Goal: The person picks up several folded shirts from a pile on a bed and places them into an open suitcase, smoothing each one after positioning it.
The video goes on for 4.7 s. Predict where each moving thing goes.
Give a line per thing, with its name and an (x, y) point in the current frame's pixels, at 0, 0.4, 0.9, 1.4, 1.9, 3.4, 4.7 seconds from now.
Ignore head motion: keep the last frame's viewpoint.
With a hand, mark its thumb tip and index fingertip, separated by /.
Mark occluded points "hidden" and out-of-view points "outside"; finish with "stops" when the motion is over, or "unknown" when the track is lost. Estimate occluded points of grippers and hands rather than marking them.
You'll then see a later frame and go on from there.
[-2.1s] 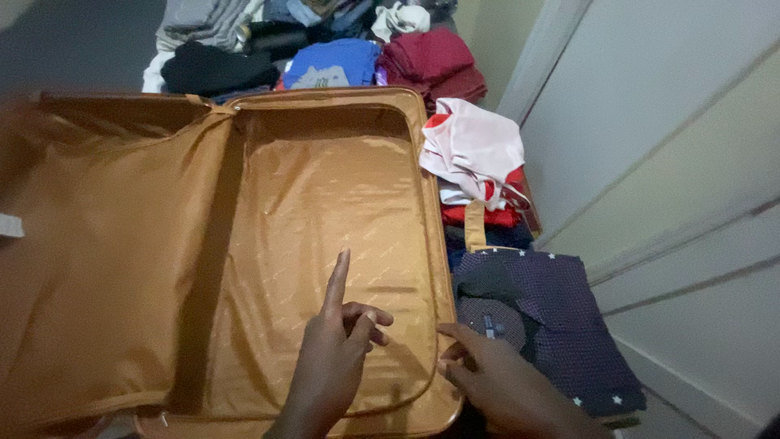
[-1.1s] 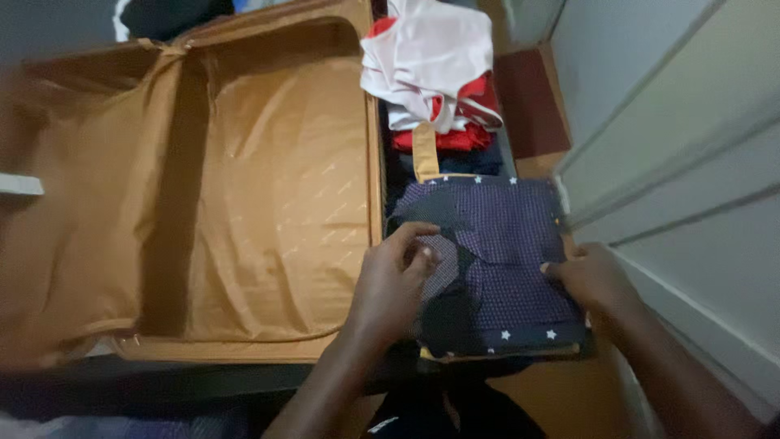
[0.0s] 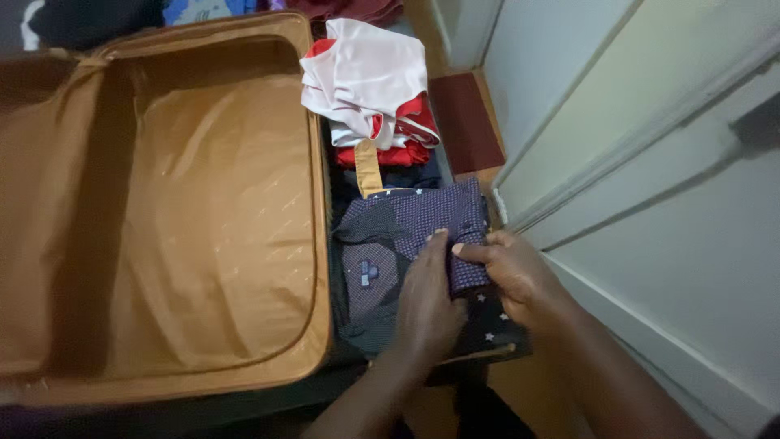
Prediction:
purple patterned shirt with dark collar: (408, 254) (422, 242) (427, 229) (439, 231) (426, 228) (431, 178) (474, 183)
dark shirt with white stars: (487, 320) (487, 320) (482, 264) (495, 274) (491, 266) (450, 255) (489, 262)
mustard yellow shirt: (368, 171) (368, 171) (368, 171) (368, 171) (368, 171) (407, 313) (382, 299)
left hand: (457, 289)/(438, 226) (433, 271)/(446, 226) (435, 253)/(437, 220) (456, 263)/(457, 226) (447, 279)/(448, 227) (392, 355)/(392, 370) (394, 335)/(366, 353)
right hand: (458, 244)/(461, 243) (514, 234)/(505, 249) (493, 267)/(490, 276) (482, 249)/(474, 247) (501, 203)/(463, 220) (481, 170)/(476, 176) (517, 176)/(498, 170)

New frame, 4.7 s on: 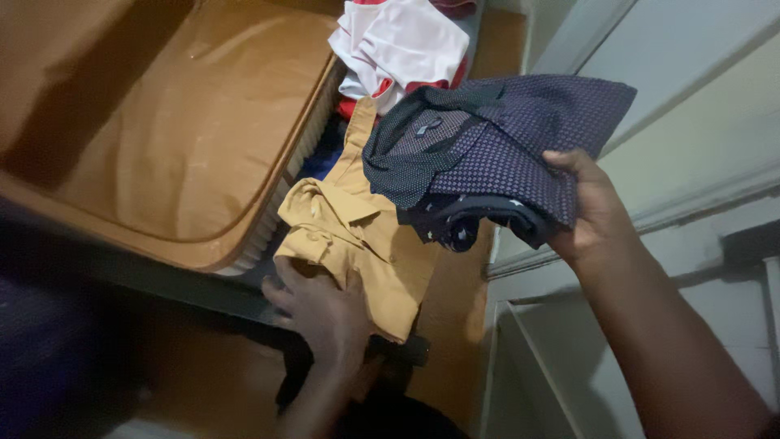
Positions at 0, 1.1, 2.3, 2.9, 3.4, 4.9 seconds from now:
purple patterned shirt with dark collar: (500, 144) (511, 141) (414, 209) (415, 250) (451, 240) (451, 240)
dark shirt with white stars: (475, 223) (484, 224) (399, 270) (400, 323) (397, 304) hidden
mustard yellow shirt: (360, 238) (333, 219) outside (53, 106) (184, 141) (289, 189)
left hand: (353, 272)/(318, 278) (292, 211)/(300, 202) outside outside/(45, 53) (21, 70)/(93, 60) (260, 229)/(269, 249)
right hand: (550, 154)/(532, 147) (566, 163)/(563, 169) (450, 221)/(449, 225) (462, 265)/(479, 272) (361, 86)/(323, 102) (365, 177)/(371, 169)

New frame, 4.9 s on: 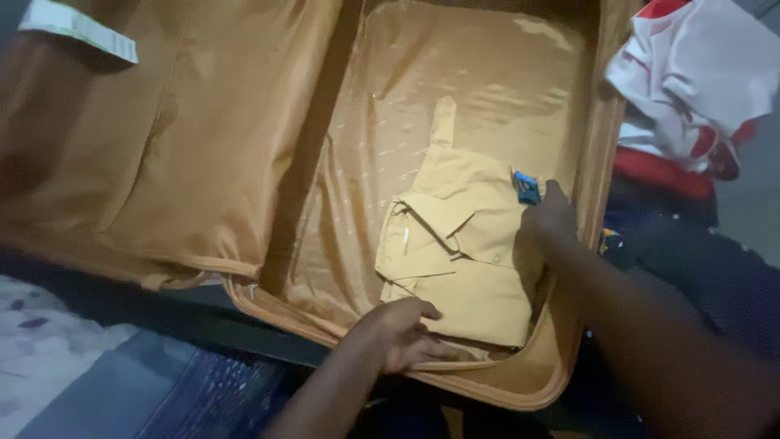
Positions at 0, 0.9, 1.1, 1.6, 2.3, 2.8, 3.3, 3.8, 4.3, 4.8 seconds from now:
left hand: (439, 312)/(443, 326) (412, 243)/(389, 222) (426, 197)/(411, 179) (419, 157)/(425, 152) (435, 152)/(438, 149) (434, 159)/(437, 141) (429, 146)/(438, 162) (429, 177)/(434, 154) (440, 190)/(431, 150) (449, 215)/(434, 180)
right hand: (533, 212)/(539, 201) (517, 229)/(547, 201) (512, 243)/(543, 192) (497, 263)/(498, 215) (495, 264)/(502, 216) (495, 263)/(506, 216) (492, 263)/(503, 216) (492, 262)/(501, 215) (509, 227)/(517, 188) (489, 213)/(514, 182)

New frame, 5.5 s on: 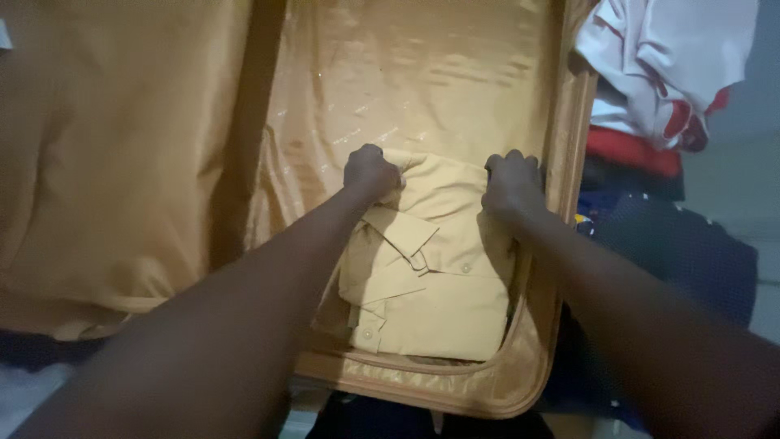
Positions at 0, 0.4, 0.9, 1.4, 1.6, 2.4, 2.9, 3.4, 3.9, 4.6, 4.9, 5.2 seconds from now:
purple patterned shirt with dark collar: (670, 268) (670, 268) (670, 268) (670, 268) (670, 268) (670, 268) (701, 257) (736, 272) outside outside outside outside
mustard yellow shirt: (427, 256) (431, 256) (453, 242) stops
left hand: (403, 182)/(382, 166) (406, 182)/(377, 152) (388, 183)/(388, 128) (427, 212)/(404, 171) (427, 206)/(402, 167) (773, 225)/(764, 177) (680, 201)/(658, 151) (678, 200)/(646, 133) outside outside outside outside
right hand: (490, 193)/(488, 172) (489, 194)/(494, 148) (465, 232)/(465, 206) (473, 295)/(469, 265) (572, 263)/(561, 244) outside outside/(774, 262) outside outside outside outside outside

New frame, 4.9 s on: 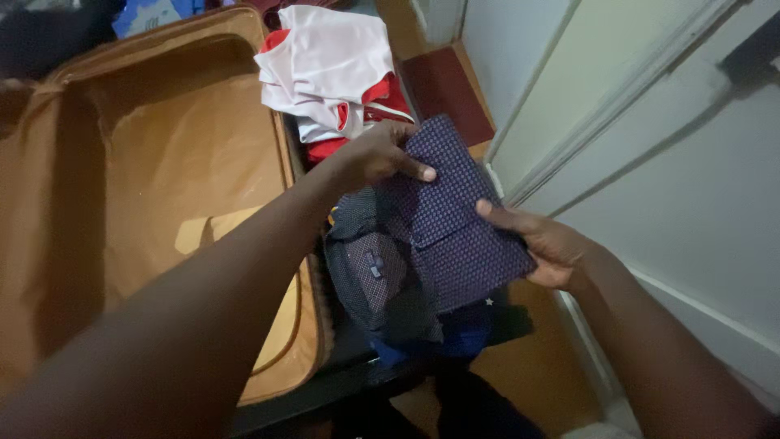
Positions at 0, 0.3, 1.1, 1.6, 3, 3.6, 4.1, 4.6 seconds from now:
purple patterned shirt with dark collar: (429, 238) (430, 241) (379, 240) (188, 246) (255, 300) stops
left hand: (433, 175)/(440, 156) (437, 160)/(431, 134) (339, 298)/(369, 279) (130, 305)/(148, 269) (251, 347)/(258, 345) (261, 347)/(272, 345) (268, 350)/(276, 348) (269, 354)/(278, 351)
right hand: (481, 205)/(458, 215) (445, 213)/(434, 201) (417, 204)/(404, 207) (231, 203)/(222, 201) (284, 277)/(329, 256) (301, 264)/(316, 242) (294, 272)/(311, 233) (284, 282)/(294, 232)

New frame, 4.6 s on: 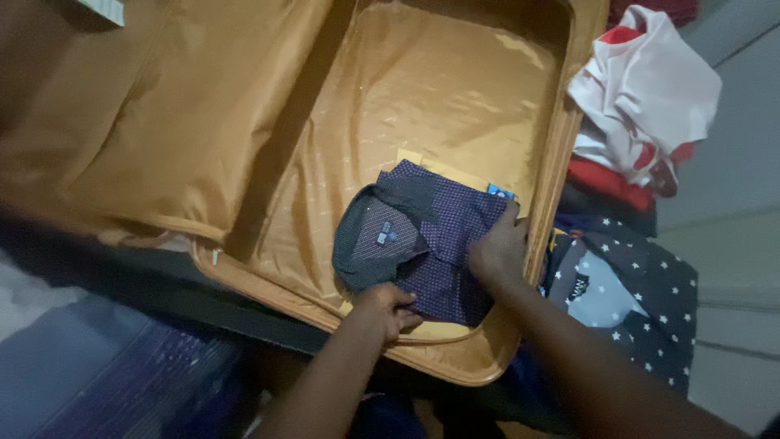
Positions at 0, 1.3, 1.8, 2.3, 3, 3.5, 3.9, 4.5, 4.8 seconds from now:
purple patterned shirt with dark collar: (424, 241) (429, 209) stops
dark shirt with white stars: (622, 299) (622, 299) (622, 299) (622, 299) (659, 258) (672, 250) (682, 256) (707, 265) (690, 252)
left hand: (413, 297)/(411, 293) (415, 289)/(415, 233) (500, 234)/(502, 222) (636, 252)/(626, 214) (755, 371)/(769, 272) (727, 305)/(779, 244) (765, 311)/outside outside (694, 204)/(623, 160)
right hand: (478, 243)/(518, 199) (455, 257)/(464, 215) (555, 219)/(537, 214) (728, 275)/(739, 265) (740, 280)/(709, 264) (776, 267)/(734, 242) (749, 259)/(705, 239) outside/(725, 239) outside/(722, 231)

